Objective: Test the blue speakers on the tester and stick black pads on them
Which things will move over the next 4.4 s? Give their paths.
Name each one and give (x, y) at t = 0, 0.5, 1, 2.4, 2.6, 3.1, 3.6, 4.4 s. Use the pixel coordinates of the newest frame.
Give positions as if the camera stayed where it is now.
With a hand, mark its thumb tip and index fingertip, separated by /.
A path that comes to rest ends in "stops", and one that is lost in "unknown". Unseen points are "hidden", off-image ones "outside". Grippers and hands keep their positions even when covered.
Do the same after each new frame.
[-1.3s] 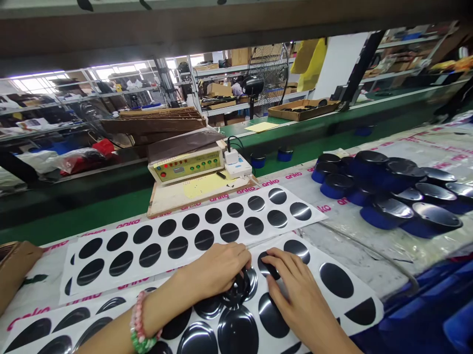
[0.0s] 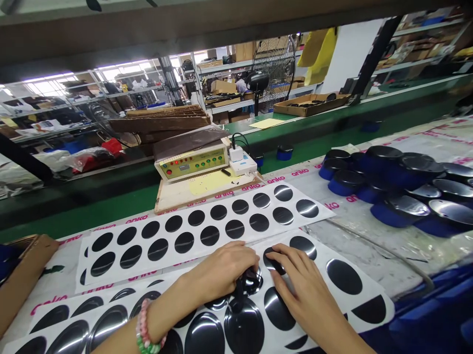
bunch of black ring-shaped pad scraps: (244, 285) (208, 303) (248, 335) (205, 303) (130, 331) outside (169, 336) (182, 308)
left hand: (229, 273)/(259, 275) (215, 289)/(225, 288) (231, 309)/(257, 313) (186, 287)/(207, 294) (156, 313)/(151, 316) (188, 332)/(219, 325) (155, 315)/(184, 307) (170, 293)/(196, 288)
right hand: (275, 271)/(267, 257) (275, 271)/(267, 257) (274, 271)/(266, 258) (246, 285)/(236, 269) (246, 284)/(237, 269) (244, 286)/(236, 270) (226, 295)/(218, 276) (219, 300)/(212, 280)

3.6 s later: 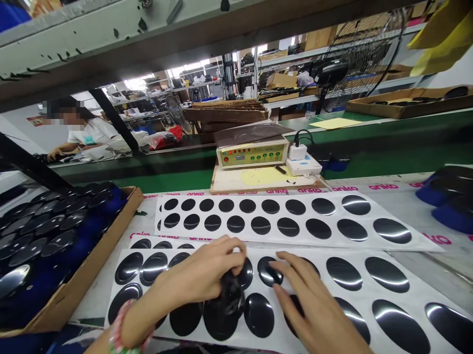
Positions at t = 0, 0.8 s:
bunch of black ring-shaped pad scraps: (231, 293) (236, 277)
left hand: (218, 272)/(244, 276) (226, 261)/(250, 266)
right hand: (281, 284)/(272, 264) (269, 286)/(263, 266)

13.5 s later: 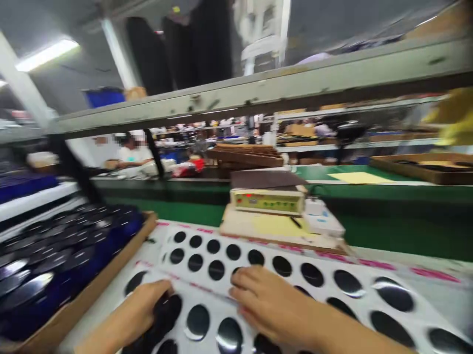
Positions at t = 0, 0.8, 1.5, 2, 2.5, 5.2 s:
bunch of black ring-shaped pad scraps: hidden outside outside (134, 320) (135, 312) hidden
right hand: (247, 306)/(233, 293) outside/(142, 350) outside unknown

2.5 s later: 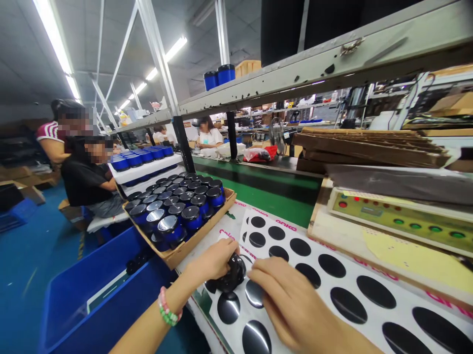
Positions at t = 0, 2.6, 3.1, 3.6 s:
white sheet of round black pads: (262, 323) (262, 323) outside outside
left hand: (235, 262)/(239, 257) (236, 305)/(241, 285) (278, 289)/(278, 289) (290, 276)/(283, 278)

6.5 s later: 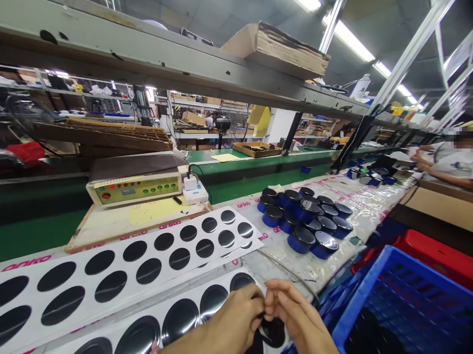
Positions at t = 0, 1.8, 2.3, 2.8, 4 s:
small bunch of black pad scraps: (256, 339) hidden hidden (247, 330) (220, 344)
right hand: (291, 291)/(277, 286) (247, 292)/(244, 288) unknown

